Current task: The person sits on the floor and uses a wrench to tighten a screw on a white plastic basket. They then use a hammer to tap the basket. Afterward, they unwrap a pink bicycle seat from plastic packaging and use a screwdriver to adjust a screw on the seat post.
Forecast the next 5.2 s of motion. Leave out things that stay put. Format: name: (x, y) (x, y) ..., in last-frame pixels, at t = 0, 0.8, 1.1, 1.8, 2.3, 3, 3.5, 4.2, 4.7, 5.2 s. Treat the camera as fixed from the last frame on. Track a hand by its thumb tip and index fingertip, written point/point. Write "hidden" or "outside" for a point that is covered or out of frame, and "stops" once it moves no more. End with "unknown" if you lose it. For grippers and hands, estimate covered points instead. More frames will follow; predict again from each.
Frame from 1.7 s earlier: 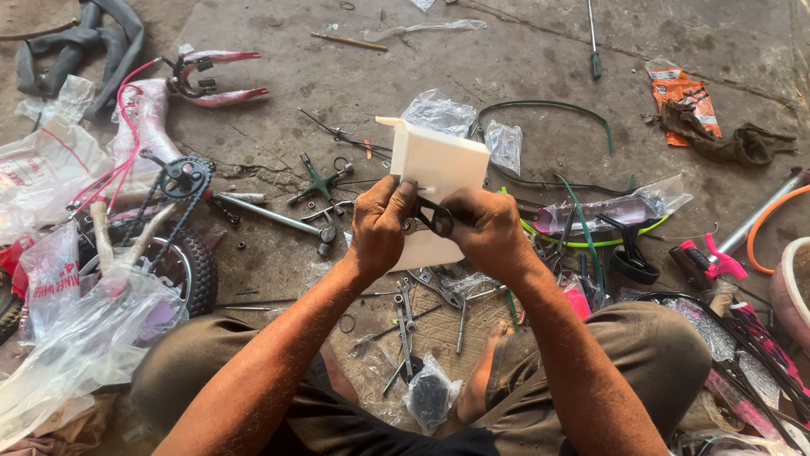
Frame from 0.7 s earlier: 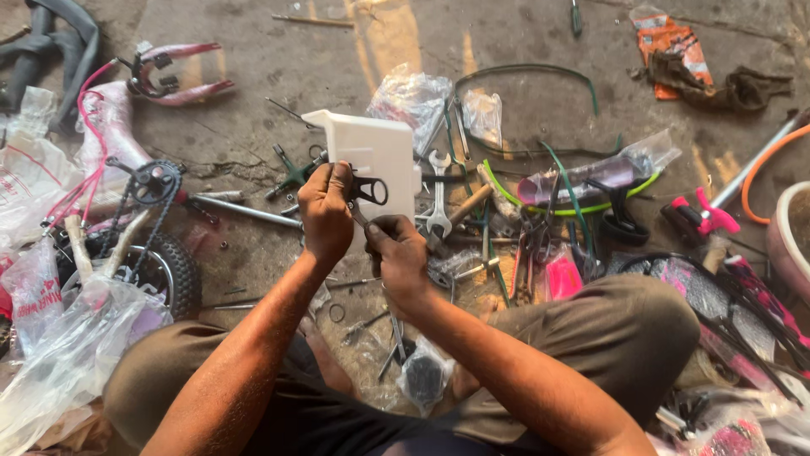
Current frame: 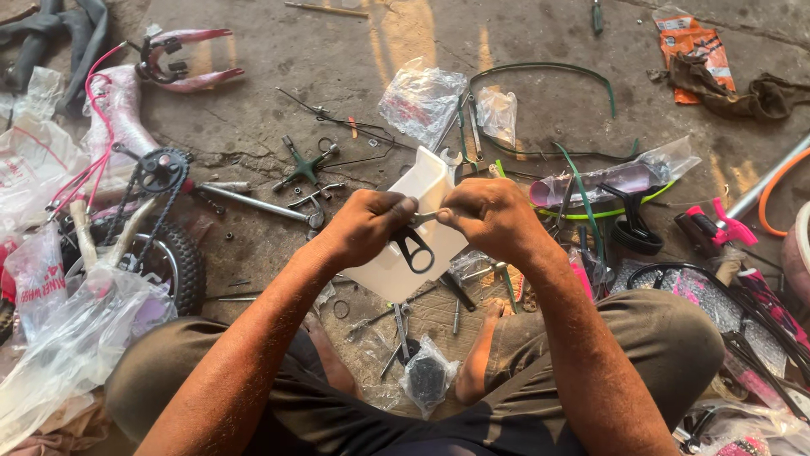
white plastic basket with black bracket: (408, 234) (387, 220) (336, 278) (456, 191) (629, 195) (775, 262) stops
pink mudguard in clear plastic wrap: (607, 182) (607, 182) (607, 182) (607, 182) (607, 182) (607, 182) (653, 136) (411, 126) (356, 153) (381, 135)
small steel wrench: (427, 217) (408, 208) hidden hidden hidden hidden hidden hidden hidden hidden
left hand: (413, 204)/(407, 227) (391, 206)/(383, 222) (368, 234)/(350, 245) (463, 187)/(465, 178) (528, 197)/(531, 177) (474, 225)/(473, 214) (420, 184)/(413, 177) (351, 108)/(385, 90) (393, 188)/(416, 165) (441, 228)/(444, 200)
right hand: (440, 219)/(449, 211) (413, 202)/(418, 203) (406, 232)/(411, 233) (474, 208)/(479, 184) (709, 210)/(716, 211) (644, 218)/(660, 210) (534, 187)/(547, 186) (502, 180)/(500, 136) (476, 215)/(430, 208) (493, 221)/(450, 217)

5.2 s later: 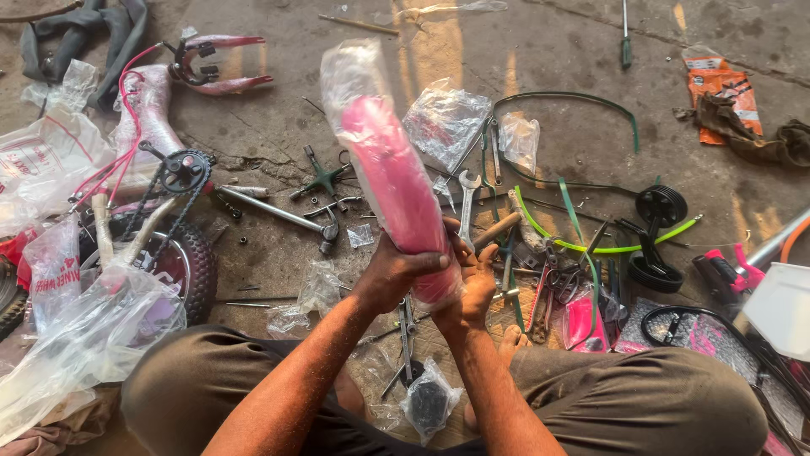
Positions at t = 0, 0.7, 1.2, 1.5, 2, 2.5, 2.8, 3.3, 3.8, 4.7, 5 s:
pink mudguard in clear plastic wrap: (392, 180) (337, 167) (303, 168) (331, 223) (344, 246) (350, 238) stops
small metal bolt: hidden hidden hidden hidden hidden (431, 208) (439, 245) (442, 235) stops
left hand: (446, 262)/(450, 231) (390, 203)/(407, 181) (358, 192)/(356, 183) (360, 248)/(357, 244) (360, 273)/(336, 266) (428, 204)/(432, 213) (442, 246)/(443, 249) (438, 231)/(441, 245) (434, 227)/(436, 240) (433, 233)/(434, 247) (436, 230)/(440, 241)
right hand: (498, 249)/(454, 243) (427, 247)/(413, 247) (415, 217)/(410, 216) (429, 275)/(418, 274) (423, 272)/(419, 273) (444, 220)/(442, 211) (449, 253)/(447, 245) (451, 240)/(447, 232) (453, 237)/(450, 232) (447, 235)/(439, 243) (447, 237)/(442, 232)

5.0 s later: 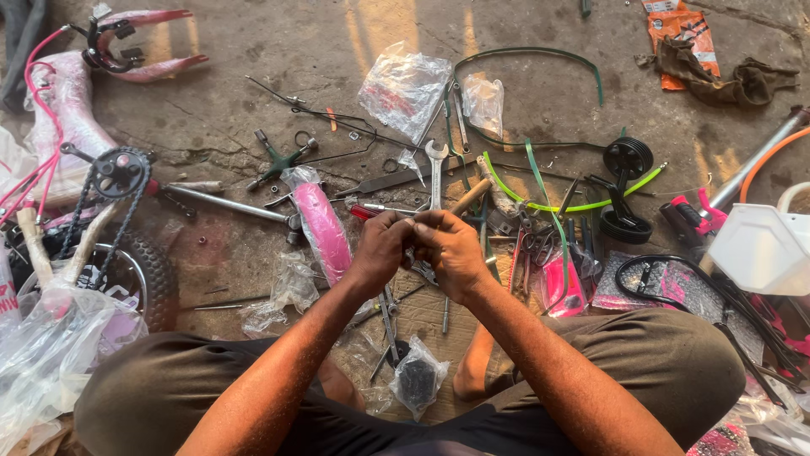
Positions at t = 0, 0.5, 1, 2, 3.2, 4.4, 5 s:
pink mudguard in clear plastic wrap: (323, 231) (332, 248) (327, 233) (334, 130) (467, 66) (375, 94) (311, 241)
small metal bolt: (411, 220) (422, 217) (412, 232) (393, 224) hidden hidden hidden
left hand: (410, 218)/(415, 230) (344, 231)/(336, 232) (344, 259)/(340, 260) (363, 188)/(368, 176) (439, 150)/(445, 143) (378, 193)/(357, 170) (313, 268)/(332, 231)
right hand: (422, 225)/(417, 220) (428, 215)/(425, 210) (419, 232)/(416, 229) (394, 226)/(398, 216) (467, 189)/(476, 181) (420, 202)/(431, 192) (356, 247)/(360, 249)

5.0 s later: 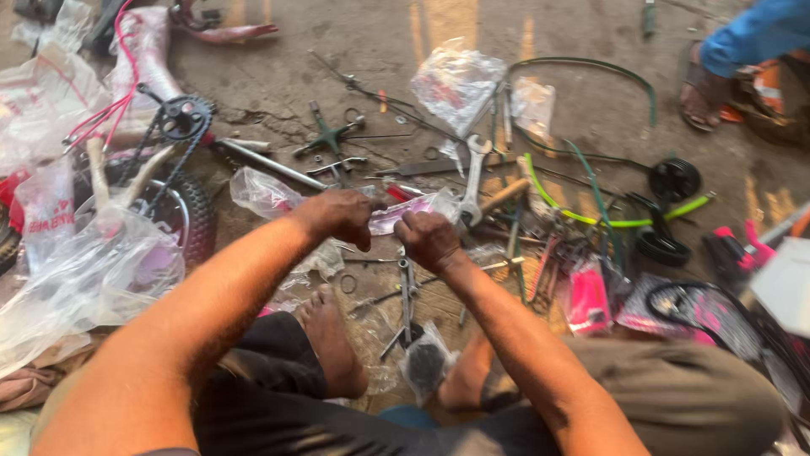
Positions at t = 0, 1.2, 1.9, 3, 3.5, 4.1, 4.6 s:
pink mudguard in clear plastic wrap: (367, 215) (333, 249) (335, 243) (319, 239) (323, 231) (324, 232) (333, 236)
black wire mudguard stay: (395, 117) (395, 117) (379, 129) (411, 127) stops
left hand: (362, 242)/(383, 211) (341, 259)/(349, 236) (334, 243)/(352, 231) (331, 238)/(331, 232) (332, 235)/(339, 240) (333, 236)/(341, 241) (347, 250)/(346, 239)
right hand: (404, 230)/(407, 233) (400, 126)/(396, 114) (404, 154)/(402, 156) (381, 214)/(381, 210) (344, 200)/(345, 197) (345, 199)/(346, 198) (363, 205)/(361, 205)

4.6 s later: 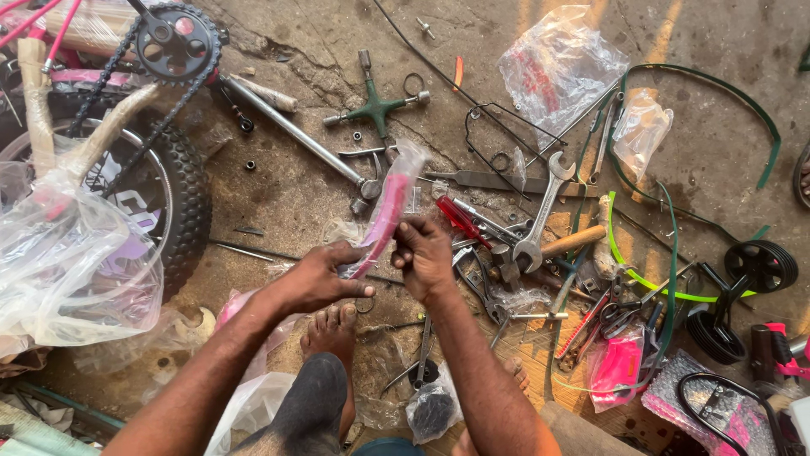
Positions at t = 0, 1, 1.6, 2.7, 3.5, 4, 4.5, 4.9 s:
pink mudguard in clear plastic wrap: (354, 260) (346, 253) (351, 249) (362, 243) stops
black wire mudguard stay: (504, 129) (504, 129) (504, 129) (520, 128) (416, 228) (410, 217) stops
left hand: (372, 296)/(368, 260) (349, 271)/(370, 242) (346, 255)/(372, 234) (357, 249)/(381, 226) (357, 251)/(379, 224) (357, 251)/(377, 227) (357, 251)/(363, 236) (357, 251)/(371, 233)
right hand: (404, 224)/(401, 222) (476, 176)/(473, 178) (569, 150)/(576, 147) (562, 165)/(561, 166) (486, 202)/(481, 200) (464, 195)/(460, 189) stops

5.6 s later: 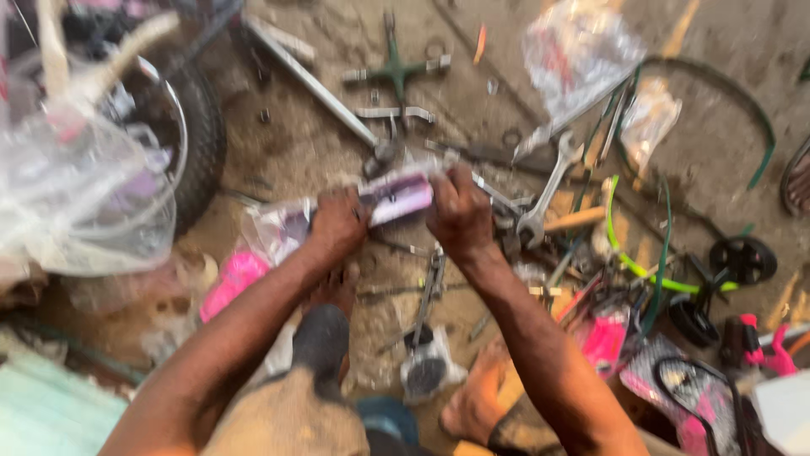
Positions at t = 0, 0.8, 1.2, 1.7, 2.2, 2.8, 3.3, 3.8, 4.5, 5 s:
pink mudguard in clear plastic wrap: (354, 213) (371, 235) stops
black wire mudguard stay: (399, 193) (421, 182) (420, 188) (430, 188) stops
left hand: (367, 223)/(367, 201) (377, 197)/(371, 204) stops
right hand: (445, 191)/(436, 178) (475, 210)/(473, 191) (411, 207)/(405, 197) (395, 195)/(399, 196) (394, 198)/(394, 195) (404, 202)/(400, 193) (399, 196)/(394, 194) (403, 198)/(403, 200) (401, 206)/(399, 197) (391, 202)/(394, 192)

